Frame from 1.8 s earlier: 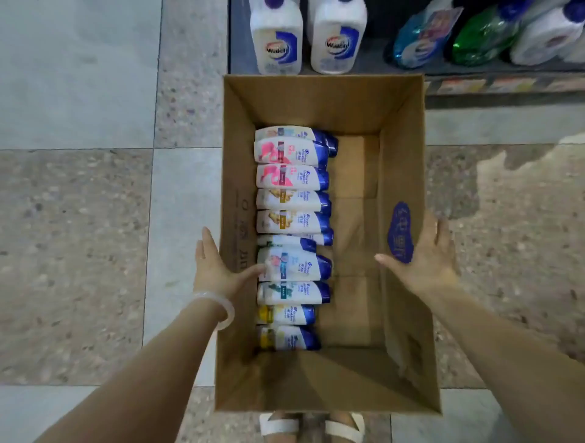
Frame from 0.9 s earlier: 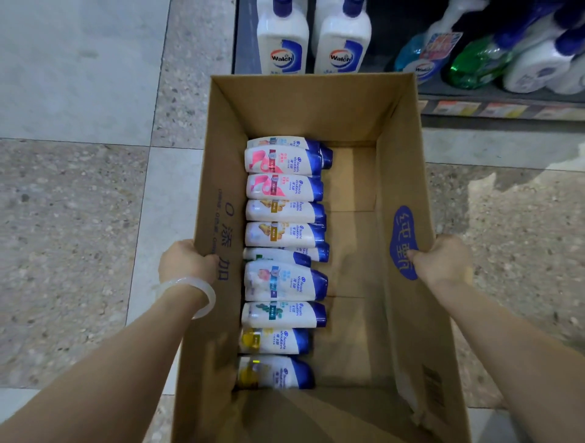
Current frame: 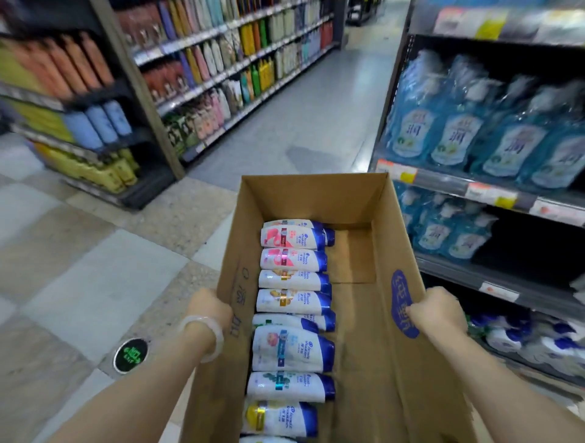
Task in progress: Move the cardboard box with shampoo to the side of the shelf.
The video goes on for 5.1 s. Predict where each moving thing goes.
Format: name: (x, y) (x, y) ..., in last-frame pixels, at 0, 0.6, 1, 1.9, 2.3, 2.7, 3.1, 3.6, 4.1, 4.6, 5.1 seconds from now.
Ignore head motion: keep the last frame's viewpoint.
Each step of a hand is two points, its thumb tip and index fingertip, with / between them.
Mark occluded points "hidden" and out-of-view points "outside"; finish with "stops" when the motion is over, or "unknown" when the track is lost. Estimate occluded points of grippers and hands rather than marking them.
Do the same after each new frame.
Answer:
open cardboard box: (324, 315) (253, 197) (252, 143) (300, 62) (325, 58) (343, 37) (364, 24) (379, 16) (394, 15) (408, 11) (414, 16)
left hand: (221, 310)/(223, 312) (160, 179)/(159, 179) (184, 124)/(181, 120) (264, 38)/(263, 37) unknown
right hand: (412, 306)/(419, 310) (323, 185)/(331, 180) (302, 122)/(307, 118) (329, 42)/(331, 35) (350, 29)/(353, 28) (368, 19)/(368, 17) (385, 5)/(386, 5) (398, 0)/outside outside outside outside

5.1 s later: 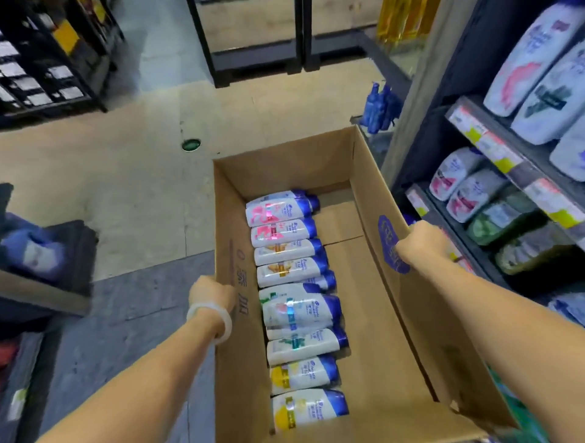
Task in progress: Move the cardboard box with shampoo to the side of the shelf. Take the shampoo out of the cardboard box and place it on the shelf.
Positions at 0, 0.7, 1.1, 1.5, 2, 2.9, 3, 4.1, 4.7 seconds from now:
open cardboard box: (329, 292) (325, 242) (330, 254) (327, 251) stops
white shampoo bottle with gold label: (287, 251) (287, 251) (287, 251) (287, 251) (287, 251) (313, 240) (313, 241) (312, 246) (336, 209)
white shampoo bottle with gold label: (291, 271) (291, 271) (291, 271) (291, 271) (291, 271) (313, 254) (312, 255) (316, 258) (348, 224)
left hand: (222, 294)/(230, 293) (277, 247)/(280, 244) (287, 260)/(287, 261) (300, 257)/(279, 254) (309, 240)/(300, 234) (304, 243)/(306, 243) (304, 245)/(305, 245) (310, 253)/(306, 249) (337, 220)/(337, 218)
right hand: (405, 247)/(408, 246) (355, 222)/(360, 222) (359, 242)/(365, 240) (353, 244)/(365, 235) (330, 250)/(341, 245) (309, 251)/(313, 258) (308, 252)/(310, 258) (310, 254)/(314, 259) (337, 223)/(344, 221)

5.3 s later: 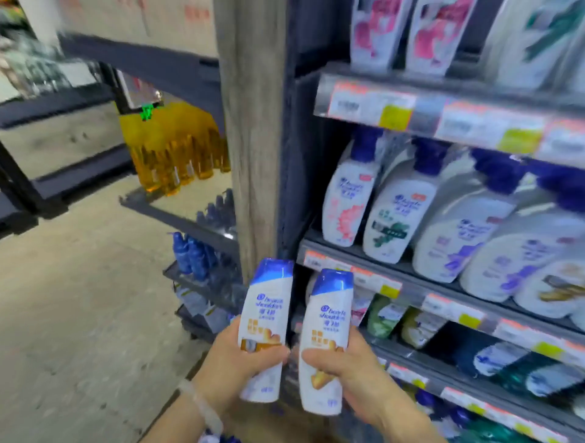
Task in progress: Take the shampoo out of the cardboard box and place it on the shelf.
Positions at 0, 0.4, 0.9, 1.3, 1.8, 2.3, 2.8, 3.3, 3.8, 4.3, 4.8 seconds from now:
white shampoo bottle with gold label: (265, 329) (452, 217) hidden hidden outside outside outside outside stops
white shampoo bottle with gold label: (325, 340) outside hidden hidden hidden outside outside outside outside outside outside
left hand: (287, 358)/(275, 333) (510, 293)/(473, 233) unknown
right hand: (301, 367)/(304, 329) (530, 325)/(549, 278) unknown

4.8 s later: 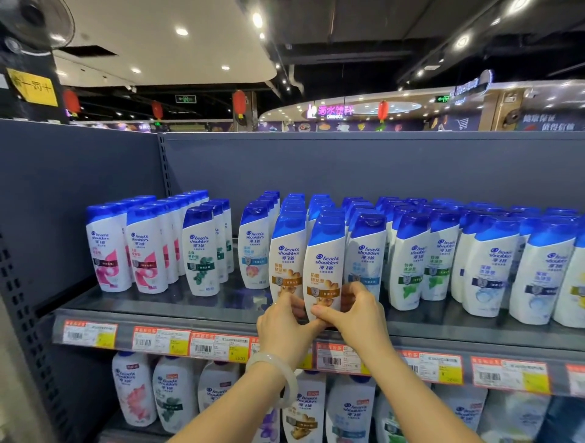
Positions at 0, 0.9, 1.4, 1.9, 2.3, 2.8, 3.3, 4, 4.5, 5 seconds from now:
white shampoo bottle with gold label: (324, 274) hidden hidden hidden hidden hidden hidden (275, 273) stops
white shampoo bottle with pink label: hidden outside outside outside outside outside outside outside outside (37, 412)
left hand: (329, 315)/(310, 308) outside outside outside outside outside outside outside outside outside
right hand: (311, 306)/(332, 289) outside outside outside outside outside outside outside outside outside/(35, 390)

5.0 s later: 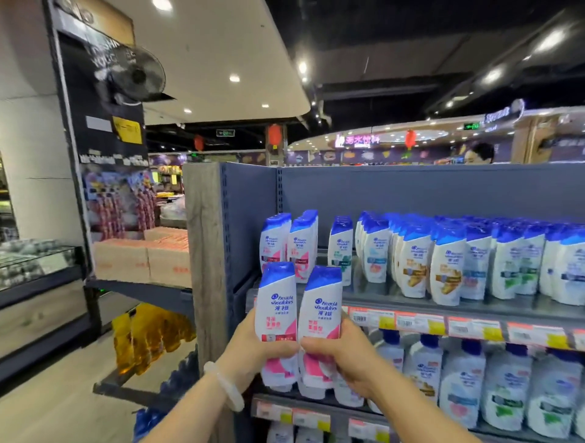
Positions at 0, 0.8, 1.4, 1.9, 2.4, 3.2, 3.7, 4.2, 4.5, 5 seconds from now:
white shampoo bottle with pink label: (276, 324) (263, 255) (265, 250) (266, 256) (268, 255) stops
white shampoo bottle with pink label: (320, 326) (305, 249) (301, 257) (298, 257) (297, 256) stops
left hand: (300, 353)/(291, 311) (282, 270)/(272, 253) (280, 264)/(269, 250) (277, 270)/(267, 254) (277, 271)/(269, 255) (276, 276)/(264, 263) (265, 295)/(243, 279) outside/(211, 435) outside outside
right hand: (301, 349)/(308, 317) (289, 261)/(299, 246) (290, 279)/(304, 271) (289, 280)/(307, 272) (288, 279)/(305, 271) (288, 279)/(304, 272) (295, 266)/(312, 262) (230, 431)/(244, 425) outside outside

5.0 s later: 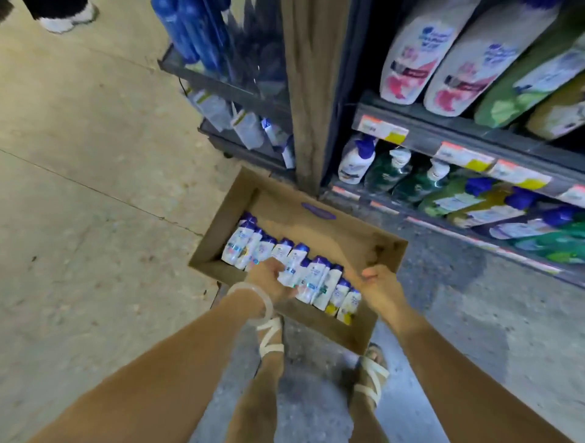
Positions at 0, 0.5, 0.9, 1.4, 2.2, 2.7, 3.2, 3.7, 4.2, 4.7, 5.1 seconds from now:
white shampoo bottle with light blue label: (238, 242) (238, 242) (238, 242) (240, 238) (280, 249) (304, 215) outside hidden hidden hidden hidden
white shampoo bottle with light blue label: (313, 279) (313, 279) (312, 279) (313, 280) (312, 276) (351, 236) outside hidden hidden hidden hidden
left hand: (294, 288)/(282, 277) (261, 267)/(252, 259) (275, 269)/(267, 259) (249, 251)/(224, 241) (288, 262)/(275, 252) (318, 236)/(302, 219) outside unknown
right hand: (347, 275)/(356, 285) (302, 282)/(316, 286) (301, 280)/(321, 282) (303, 278)/(321, 281) (301, 280)/(310, 271) (330, 237)/(342, 233) outside unknown

